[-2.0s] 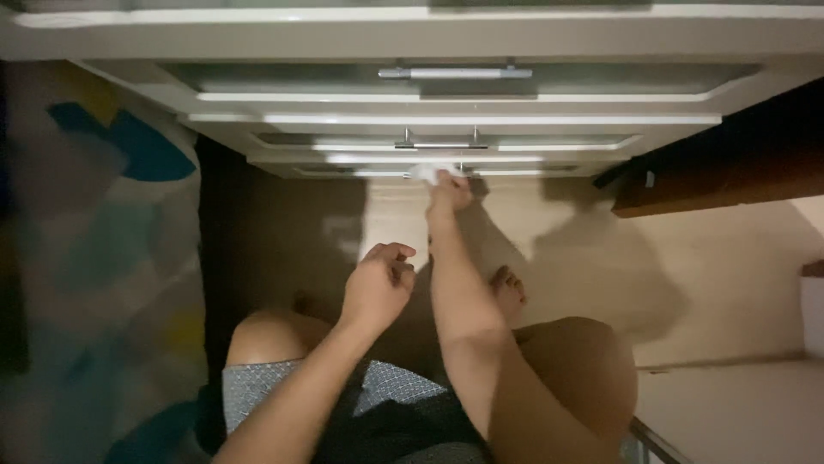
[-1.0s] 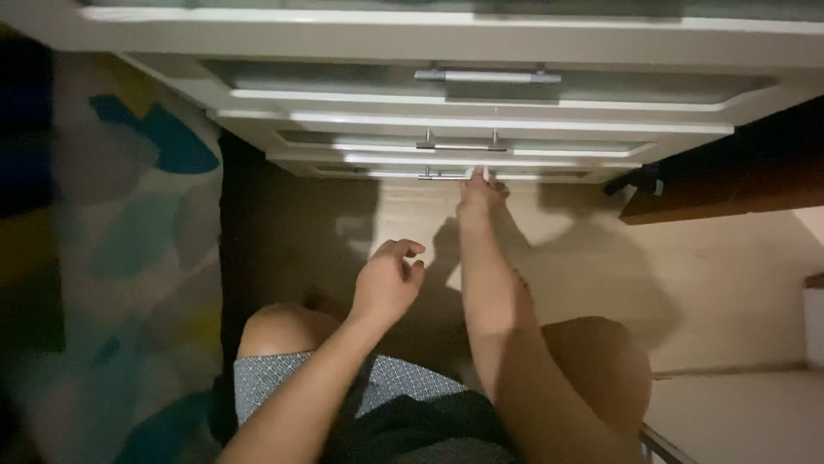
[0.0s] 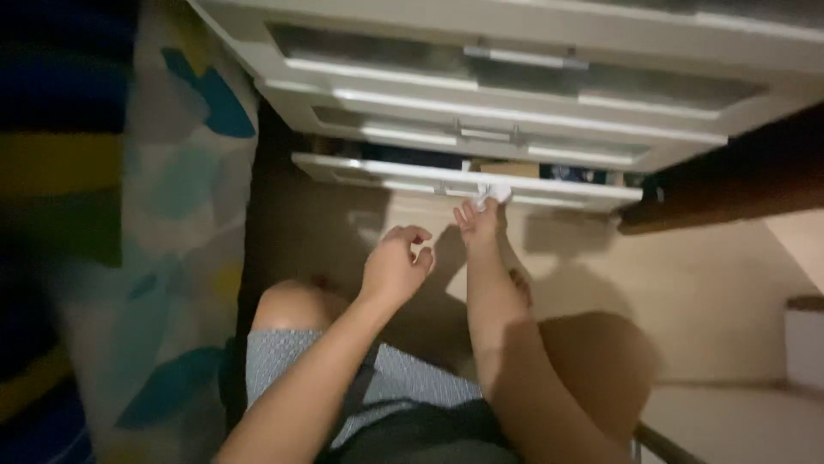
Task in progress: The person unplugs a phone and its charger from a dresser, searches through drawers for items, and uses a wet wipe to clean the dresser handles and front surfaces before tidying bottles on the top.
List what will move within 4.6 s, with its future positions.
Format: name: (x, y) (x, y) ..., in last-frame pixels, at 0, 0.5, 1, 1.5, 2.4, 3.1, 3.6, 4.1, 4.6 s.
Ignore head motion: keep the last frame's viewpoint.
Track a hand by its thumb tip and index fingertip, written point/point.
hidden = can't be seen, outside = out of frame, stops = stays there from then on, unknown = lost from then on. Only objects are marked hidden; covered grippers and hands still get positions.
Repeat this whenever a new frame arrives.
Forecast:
white wet wipe: (496, 195) (497, 207) (489, 268) (504, 286) (411, 285) stops
white drawer with metal handle: (463, 184) (460, 195) (456, 248) (452, 277) (449, 258) stops
red patterned pouch: hidden hidden (468, 218) (468, 218) (468, 218) (476, 185) (478, 190) (503, 196) (497, 194)
left hand: (429, 253)/(429, 239) (424, 257)/(424, 244) (425, 262)/(424, 249) (429, 266)/(420, 249) (409, 280)/(410, 271) (414, 235)/(415, 231) (448, 230)/(441, 202) (473, 247)/(470, 205) (448, 261)/(444, 243)
right hand: (489, 196)/(480, 195) (489, 198)/(476, 198) (482, 257)/(473, 252) (484, 266)/(485, 267) (518, 238)/(518, 230) (478, 201)/(486, 199) (488, 208)/(499, 203) (514, 227)/(532, 224) (508, 212)/(536, 189)

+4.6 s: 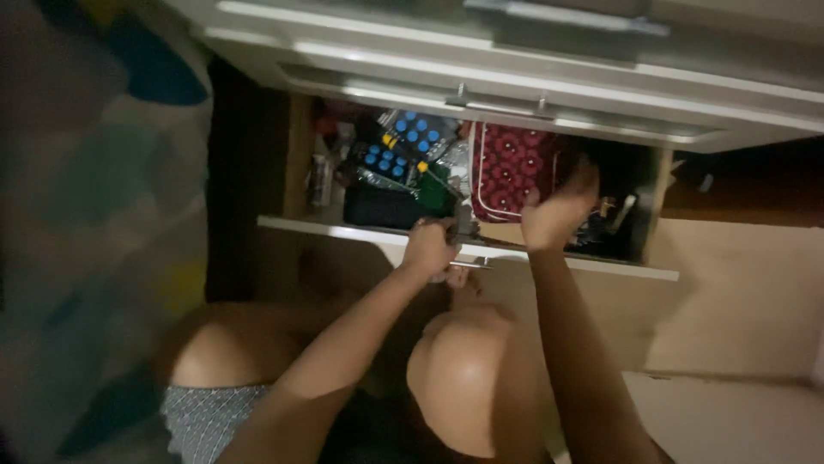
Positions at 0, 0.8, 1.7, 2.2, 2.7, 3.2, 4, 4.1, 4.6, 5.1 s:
black pack of blue discs: (385, 164) (385, 164) (365, 177) (349, 173) (346, 174) (337, 168) (312, 163) (315, 165) (375, 158) (459, 177)
black pack of blue discs: (417, 130) (417, 130) (404, 163) (442, 120) (454, 130) (454, 130) (454, 130) (454, 130) hidden hidden
green plastic packet: (434, 191) (434, 191) (434, 191) (434, 191) (387, 160) (408, 188) (380, 140) (398, 147) (425, 154) (430, 155)
yellow and black screwdriver: (418, 164) (426, 199) (454, 200) (469, 200) hidden hidden hidden hidden hidden hidden
left hand: (457, 245)/(453, 225) (446, 250)/(448, 243) (380, 209)/(375, 196) (364, 199)/(361, 188) (359, 199)/(356, 188) (346, 198)/(344, 186) (290, 190)/(290, 184) (292, 191)/(293, 185) (363, 188)/(362, 177) (443, 210)/(434, 187)
right hand: (527, 193)/(560, 168) (420, 213)/(427, 178) (419, 194)/(419, 143) (457, 104)/(480, 94) (412, 172)/(415, 163) (458, 161)/(450, 157) (417, 166)/(404, 138) (419, 169)/(393, 148) (439, 145)/(437, 143) (474, 209)/(482, 182)

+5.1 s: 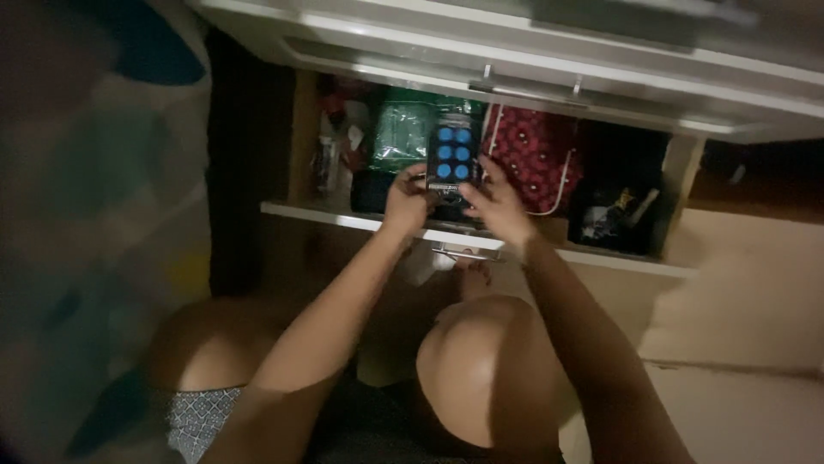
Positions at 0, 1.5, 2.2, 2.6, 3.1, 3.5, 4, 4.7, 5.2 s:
red patterned pouch: (530, 159) (544, 158) (541, 161) (527, 152) (522, 142) (540, 156) (536, 160) stops
black oblong case: (372, 193) (372, 193) (372, 193) (372, 193) (372, 193) (426, 212) (433, 212) (396, 186) (418, 206)
left hand: (436, 190)/(426, 166) (423, 251)/(422, 233) (433, 257)/(430, 240) (427, 255)/(425, 241) (419, 253)/(429, 233) (397, 221)/(389, 214) (401, 210)/(382, 220) (348, 168)/(337, 167) (376, 194)/(366, 194)
right hand: (468, 189)/(477, 161) (525, 163)/(549, 131) (494, 198)/(530, 150) (482, 192)/(513, 132) (475, 203)/(508, 136) (478, 196)/(477, 178) (553, 207)/(562, 190) (532, 200)/(538, 183) (535, 203)/(546, 184)

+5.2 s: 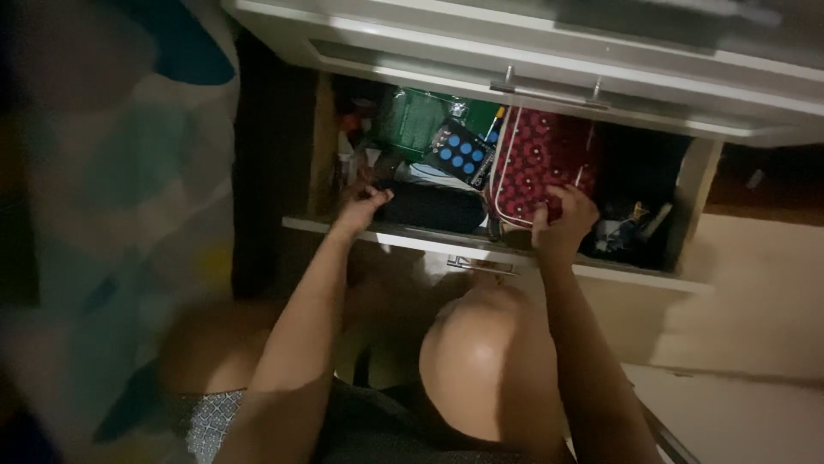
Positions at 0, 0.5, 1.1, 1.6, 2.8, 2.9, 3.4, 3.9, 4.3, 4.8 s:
red patterned pouch: (543, 166) (541, 157) (535, 157) (564, 162) (585, 169) stops
black oblong case: (429, 208) (451, 205) (443, 210) (495, 221) (573, 236) (558, 238) stops
small cardboard box: (516, 238) (516, 238) (516, 238) (516, 238) (516, 238) (516, 238) (531, 224) (566, 231) (606, 235) (559, 213)
left hand: (388, 195)/(379, 195) (398, 216)/(387, 194) (401, 220)/(375, 195) (439, 239)/(409, 204) (435, 252)/(422, 213) (427, 250)/(420, 214) (423, 245)/(422, 219) (424, 246)/(423, 222) (427, 248)/(424, 220) (502, 244)/(497, 199)
right hand: (544, 206)/(554, 188) (524, 190)/(560, 164) (501, 188)/(522, 154) (494, 204)/(505, 163) (538, 181)/(549, 155) (579, 184)/(582, 170) (547, 240)/(557, 214) (569, 232)/(569, 230) (644, 224)/(630, 221) (622, 217)/(603, 219)

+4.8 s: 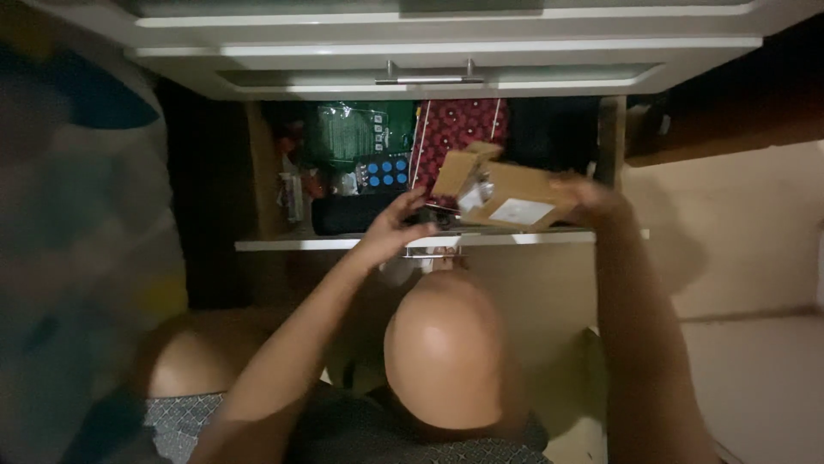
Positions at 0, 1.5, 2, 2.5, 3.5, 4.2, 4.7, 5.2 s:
small cardboard box: (507, 192) (458, 221) (440, 213) (416, 198) (508, 194) (505, 202) (498, 188) (512, 190)
left hand: (431, 231)/(422, 189) (435, 222)/(433, 207) (426, 221)/(394, 171) (401, 221)/(382, 178) (391, 238)/(383, 216) (383, 266)/(373, 229) (376, 258)/(368, 224) (361, 225)/(365, 233)
right hand: (560, 183)/(545, 189) (506, 207)/(479, 188) (470, 198)/(463, 202) (426, 212)/(428, 161) (493, 159)/(506, 148) (496, 222)/(511, 167) (483, 215)/(499, 161) (512, 252)/(506, 257)

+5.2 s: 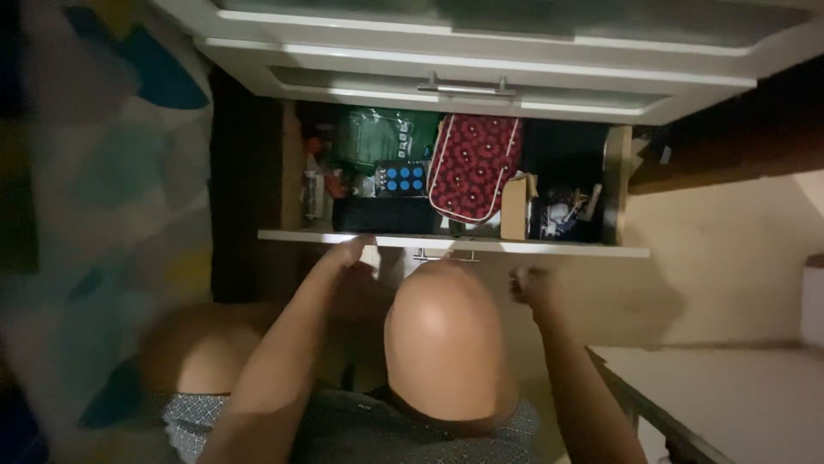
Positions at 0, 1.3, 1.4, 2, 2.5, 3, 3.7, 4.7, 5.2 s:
white wet wipe: (413, 271) (413, 271) (413, 271) (413, 271) (412, 223) (544, 145) (559, 139) (437, 145) (341, 137)
white drawer with metal handle: (449, 241) (449, 128) (448, 133) (434, 136) stops
left hand: (373, 236)/(376, 244) (369, 232)/(366, 206) (370, 227)/(369, 208) (356, 234)/(363, 224) (365, 233)/(365, 232) (366, 240)/(366, 236) (372, 232)/(372, 229) (356, 237)/(360, 233) (358, 241)/(364, 233)
right hand: (516, 266)/(511, 271) (515, 116)/(511, 107) (516, 125)/(513, 114) (457, 233)/(459, 212) (431, 241)/(426, 231) (565, 145)/(577, 139) (566, 146)/(579, 144) (441, 161)/(449, 157) (353, 156)/(363, 151)

